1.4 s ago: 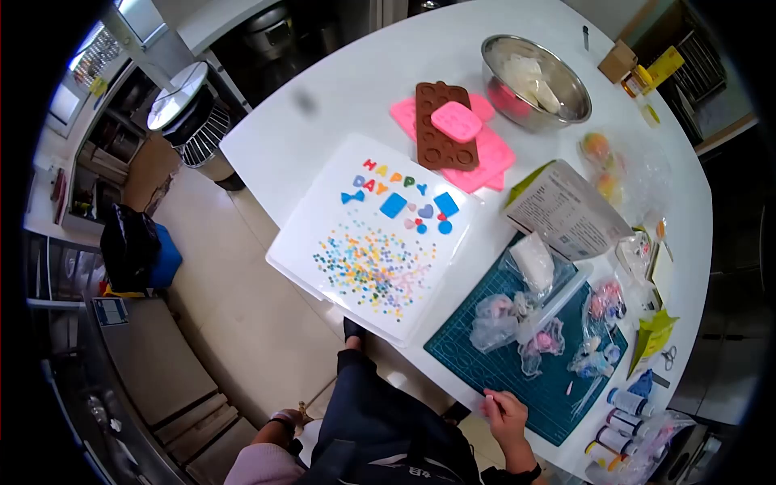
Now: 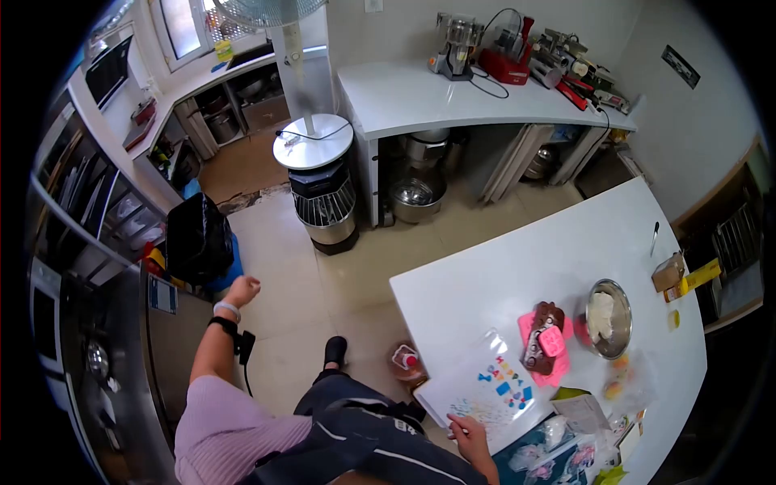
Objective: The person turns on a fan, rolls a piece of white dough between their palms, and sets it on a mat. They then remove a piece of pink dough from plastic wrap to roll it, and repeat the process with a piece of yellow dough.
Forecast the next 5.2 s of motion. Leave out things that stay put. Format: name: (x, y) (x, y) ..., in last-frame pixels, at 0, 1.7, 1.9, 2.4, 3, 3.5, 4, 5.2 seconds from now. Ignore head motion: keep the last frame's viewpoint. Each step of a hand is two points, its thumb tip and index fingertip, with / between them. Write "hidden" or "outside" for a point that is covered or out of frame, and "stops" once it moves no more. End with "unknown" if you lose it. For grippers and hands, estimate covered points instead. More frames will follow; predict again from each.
left hand: (257, 286)/(257, 284) (292, 41)/(293, 33) (292, 34)/(294, 29) (300, 34)/(293, 30) (301, 28)/(296, 26) (313, 109)/(307, 113) (323, 391)/(318, 395) (469, 466)/(462, 466)
right hand: (448, 424)/(443, 417) (312, 177)/(313, 181) (314, 176)/(315, 180) (320, 83)/(322, 80) (255, 3)/outside (176, 95)/(187, 88) (299, 412)/(309, 418) outside

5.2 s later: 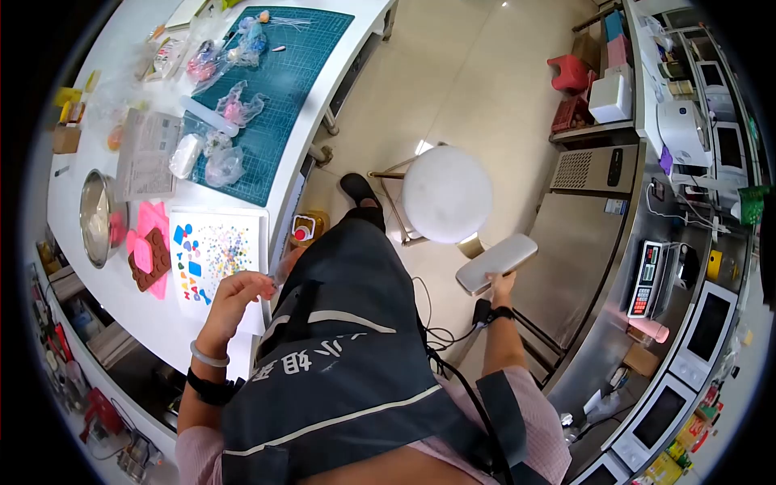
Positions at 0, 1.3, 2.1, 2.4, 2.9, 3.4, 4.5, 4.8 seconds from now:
small piece of white dough: hidden hidden hidden hidden hidden hidden (389, 54) (400, 77)
white chair with round seat: (451, 204) hidden hidden (466, 133) (466, 133) hidden hidden hidden
left hand: (260, 281)/(270, 283) (263, 140)/(284, 146) (319, 127)/(325, 136) (312, 100)/(315, 106) (312, 60)/(312, 69) (332, 73)/(334, 75) (384, 69)/(396, 72) (399, 77)/(407, 74)
right hand: (489, 271)/(507, 262) (265, 143)/(244, 144) (553, 134)/(553, 140) (512, 184)/(511, 196) (503, 143)/(500, 153) (503, 53)/(513, 54) (388, 48)/(379, 57) (405, 76)/(395, 73)

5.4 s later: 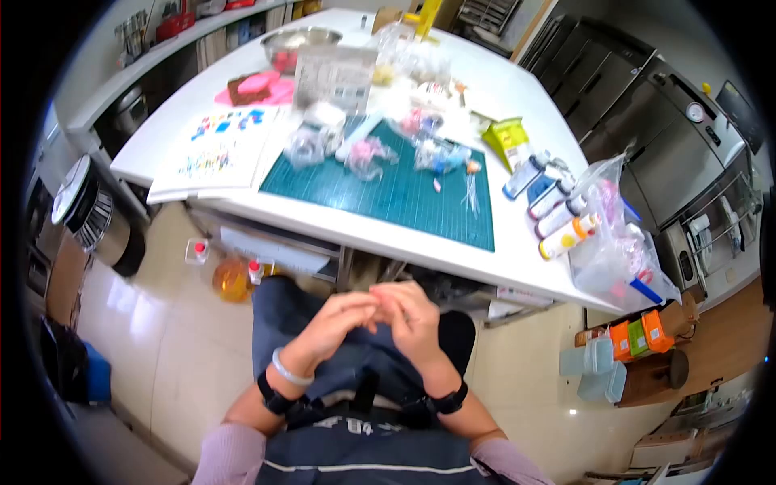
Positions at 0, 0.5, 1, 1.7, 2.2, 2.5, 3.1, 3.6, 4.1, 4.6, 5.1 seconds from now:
small piece of white dough: hidden hidden hidden (372, 282) (369, 284) (368, 285) (369, 284) (372, 293) (377, 298) (382, 303) hidden
left hand: (374, 300)/(383, 306) (348, 272)/(360, 283) (372, 280)/(389, 291) (344, 264)/(359, 263) (345, 270)/(359, 267) (346, 269)/(361, 268) (366, 282)/(380, 290) (359, 283)/(377, 294) (374, 294)/(385, 299) (365, 291)/(384, 304) (375, 300)/(385, 304)
right hand: (385, 295)/(379, 287) (356, 280)/(353, 260) (401, 262)/(390, 272) (380, 278)/(360, 274) (382, 276)/(364, 287) (379, 276)/(358, 273) (374, 283)/(363, 277) (373, 295)/(372, 281) (379, 300)/(372, 290) (380, 305)/(375, 290) (382, 301)/(369, 289)

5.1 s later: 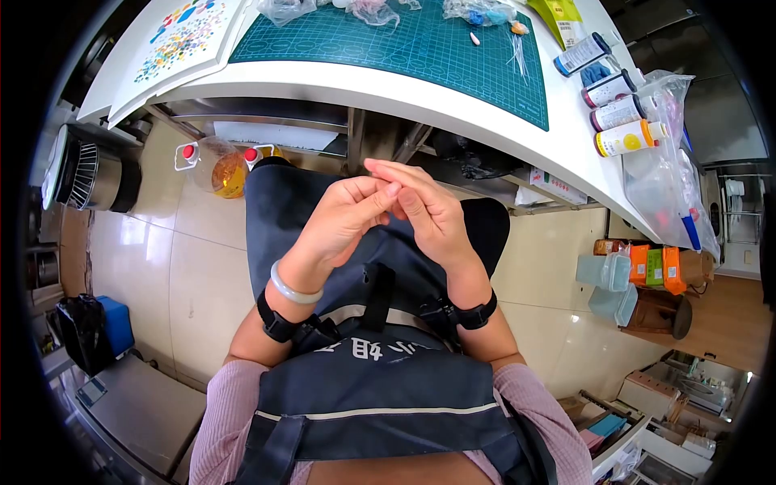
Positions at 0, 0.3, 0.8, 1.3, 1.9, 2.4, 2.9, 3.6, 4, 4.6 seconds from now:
small piece of white dough: hidden hidden hidden (407, 186) hidden hidden (361, 179) (318, 186) (319, 198) (309, 190)
left hand: (391, 184)/(404, 189) (383, 182)/(402, 185) (395, 187)/(410, 196) (378, 170)/(406, 183) (313, 124)/(371, 97) (340, 142)/(403, 121) (321, 121)/(384, 97) (248, 126)/(303, 69) unknown
right hand: (401, 186)/(381, 168) (392, 194)/(386, 164) (398, 198)/(386, 175) (399, 186)/(396, 164) (338, 217)/(333, 153) (306, 222)/(313, 105) (373, 154)/(360, 93) (311, 225)/(315, 160) (319, 207)/(320, 179) (298, 262)/(306, 145)

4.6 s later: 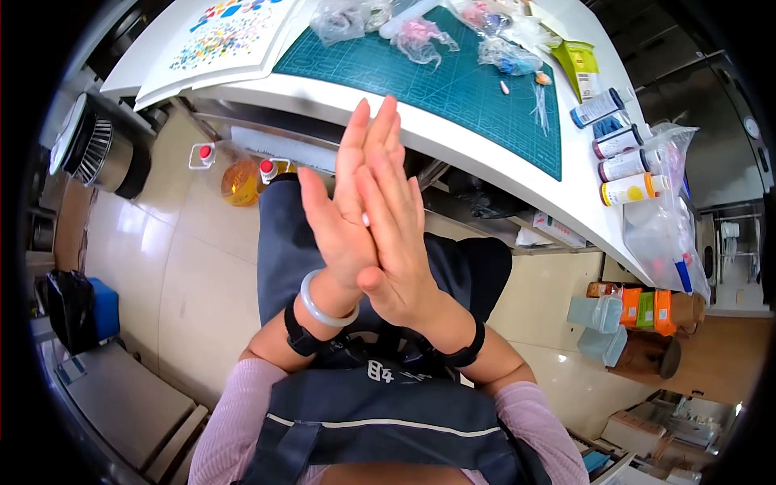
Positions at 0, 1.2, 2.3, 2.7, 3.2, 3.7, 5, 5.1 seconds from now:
small piece of white dough: (365, 219) hidden (376, 211) (340, 215) (366, 201) (333, 217) (376, 199) (433, 150)
left hand: (279, 163)/(361, 93) (264, 152)/(359, 87) (296, 151)/(382, 98) (292, 142)/(364, 95) (318, 138)/(404, 105) (289, 136)/(369, 94) (340, 141)/(423, 127) (353, 135)/(419, 124)
right hand: (350, 285)/(362, 175) (331, 321)/(344, 192) (338, 279)/(379, 172) (331, 283)/(354, 189) (345, 270)/(383, 176) (325, 306)/(346, 207) (389, 201)/(391, 182) (438, 160)/(444, 146)

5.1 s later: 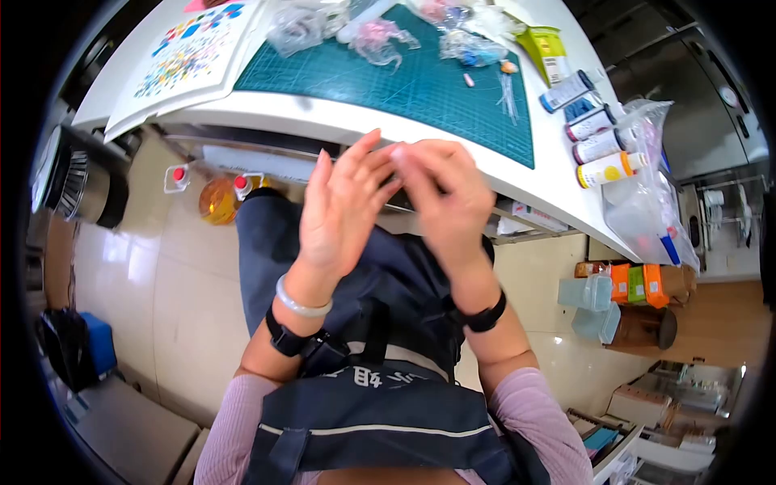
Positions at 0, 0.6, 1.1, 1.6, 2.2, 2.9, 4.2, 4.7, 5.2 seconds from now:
small piece of white dough: (396, 154) (453, 86) stops
small piece of pink dough: (469, 80) (469, 80) (464, 82) (462, 88) (414, 179) (419, 196) (423, 209) (428, 222) (423, 219)
left hand: (313, 148)/(380, 128) (337, 156)/(367, 141) (348, 152)/(375, 140) (358, 156)/(377, 145) (399, 185)/(405, 178) (406, 197)/(412, 197) (417, 214)/(424, 216) (420, 222)/(429, 223) (419, 222)/(425, 219)
right hand: (402, 163)/(407, 148) (476, 72)/(479, 70) (465, 86)/(470, 81) (460, 94)/(466, 86) (418, 183)/(415, 167) (423, 201)/(416, 185) (428, 211)/(423, 196) (427, 231)/(427, 206) (423, 219)/(421, 211)

